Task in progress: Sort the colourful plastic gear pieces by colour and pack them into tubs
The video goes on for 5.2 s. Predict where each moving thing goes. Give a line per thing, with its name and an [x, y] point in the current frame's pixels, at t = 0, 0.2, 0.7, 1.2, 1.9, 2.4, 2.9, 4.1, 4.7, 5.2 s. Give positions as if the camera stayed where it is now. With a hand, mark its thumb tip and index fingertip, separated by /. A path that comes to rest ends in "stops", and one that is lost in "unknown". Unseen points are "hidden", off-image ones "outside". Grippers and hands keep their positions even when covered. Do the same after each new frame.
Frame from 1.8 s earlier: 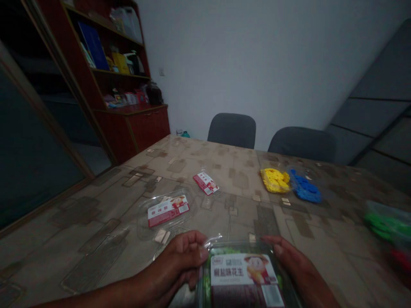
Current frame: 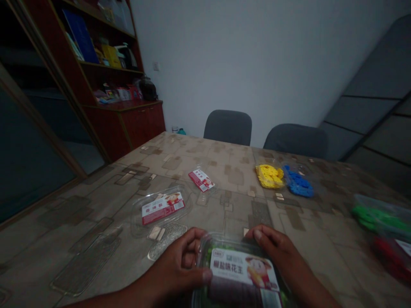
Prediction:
clear tub of lime-green gears with labelled lid: [241, 275] [239, 275] [241, 276] [240, 273] [243, 272] [244, 273] [242, 259] [248, 266] [248, 264] [243, 265]
left hand: [213, 277]/[212, 247] [213, 269]/[212, 245] [213, 258]/[211, 242] [212, 256]/[210, 220] outside/[257, 261] outside/[260, 261] outside/[247, 232] [228, 299]/[251, 249] outside/[252, 252] [221, 252]/[220, 222]
right hand: [252, 229]/[248, 244] [253, 227]/[249, 243] [261, 225]/[256, 241] [276, 251]/[261, 245] [286, 272]/[268, 253] unknown

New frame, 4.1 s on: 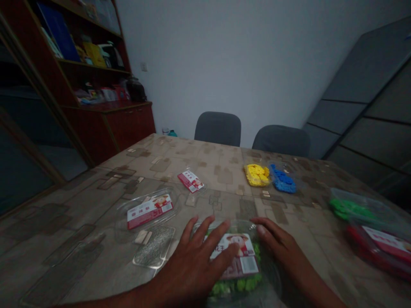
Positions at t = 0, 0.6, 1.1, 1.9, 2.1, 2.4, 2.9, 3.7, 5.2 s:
clear tub of lime-green gears with labelled lid: [234, 261] [234, 260] [228, 260] [228, 259] [227, 257] [227, 256] [227, 255] [224, 260] [230, 272]
left hand: [216, 295]/[237, 245] [233, 303]/[239, 248] [206, 250]/[207, 221] [197, 241]/[193, 238] [197, 240]/[196, 236] [198, 240]/[194, 237] [200, 239]/[198, 239] [200, 229]/[195, 241] [202, 243]/[195, 251]
right hand: [259, 222]/[250, 225] [250, 220]/[246, 231] [241, 214]/[253, 229] [241, 213]/[251, 228] [242, 214]/[250, 231] [241, 216]/[239, 228] [237, 220]/[250, 239] [235, 229]/[231, 243] [256, 233]/[248, 254]

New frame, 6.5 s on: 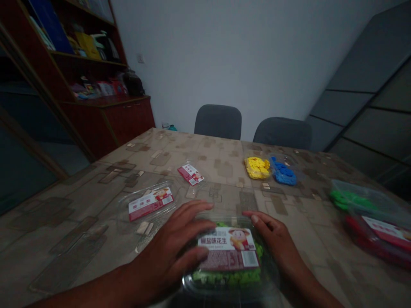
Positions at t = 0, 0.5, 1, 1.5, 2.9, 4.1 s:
clear tub of lime-green gears with labelled lid: [227, 255] [227, 253] [227, 256] [228, 252] [226, 247] [226, 244]
left hand: [208, 252]/[216, 228] outside/[233, 258] [206, 288]/[233, 274] [208, 299]/[234, 260] [201, 235]/[201, 211] [197, 232]/[199, 217]
right hand: [249, 214]/[241, 216] [259, 220]/[244, 217] [257, 238]/[251, 220] [262, 242]/[256, 218] [257, 239]/[251, 233] [241, 209]/[248, 226]

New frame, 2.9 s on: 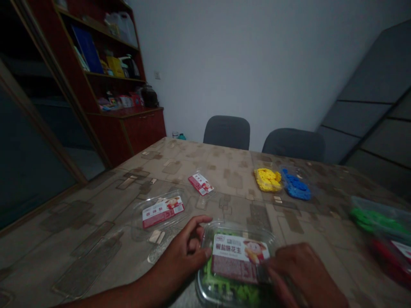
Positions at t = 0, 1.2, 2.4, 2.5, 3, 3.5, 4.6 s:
left hand: [213, 248]/[211, 223] [209, 245]/[210, 229] [216, 224]/[206, 236] [216, 224]/[206, 235] [218, 225]/[207, 234] [215, 225]/[207, 238] [219, 238]/[210, 240]
right hand: [271, 257]/[265, 250] [253, 223]/[260, 242] [253, 221]/[250, 237] [253, 220]/[250, 236] [263, 219]/[261, 242] [262, 221]/[268, 242] [262, 221]/[264, 240]

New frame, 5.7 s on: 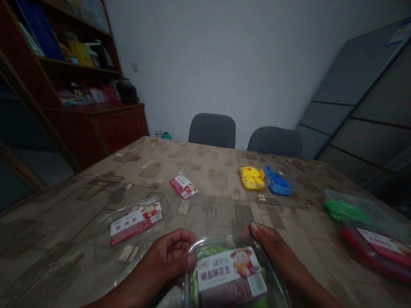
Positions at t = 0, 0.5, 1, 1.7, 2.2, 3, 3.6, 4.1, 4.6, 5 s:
clear tub of lime-green gears with labelled lid: [231, 276] [230, 274] [232, 275] [228, 273] [229, 272] [223, 263] [221, 265] [223, 268] stops
left hand: [200, 257]/[196, 247] [198, 246]/[187, 259] [199, 251]/[191, 257] [197, 248]/[195, 247] [196, 252]/[187, 252] [191, 242]/[184, 244] [192, 240]/[185, 241] [193, 240]/[189, 238] stops
right hand: [250, 222]/[246, 244] [250, 221]/[246, 242] [251, 221]/[247, 241] [249, 222]/[245, 242] [249, 223]/[244, 238] [247, 226]/[242, 232] [247, 228]/[241, 231] [250, 226]/[241, 228] [249, 227]/[239, 227] [244, 222]/[240, 237]

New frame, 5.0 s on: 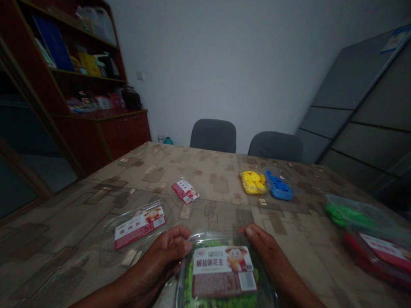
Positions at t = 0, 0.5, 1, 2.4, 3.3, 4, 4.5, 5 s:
clear tub of lime-green gears with labelled lid: [223, 273] [225, 273] [224, 272] [223, 273] [225, 286] [227, 282] [223, 282] [223, 280]
right hand: [245, 226]/[241, 242] [245, 224]/[239, 235] [245, 225]/[238, 234] [242, 226]/[236, 236] [242, 231]/[239, 237] [261, 237]/[244, 237] [268, 298]/[252, 262] [268, 281]/[247, 261]

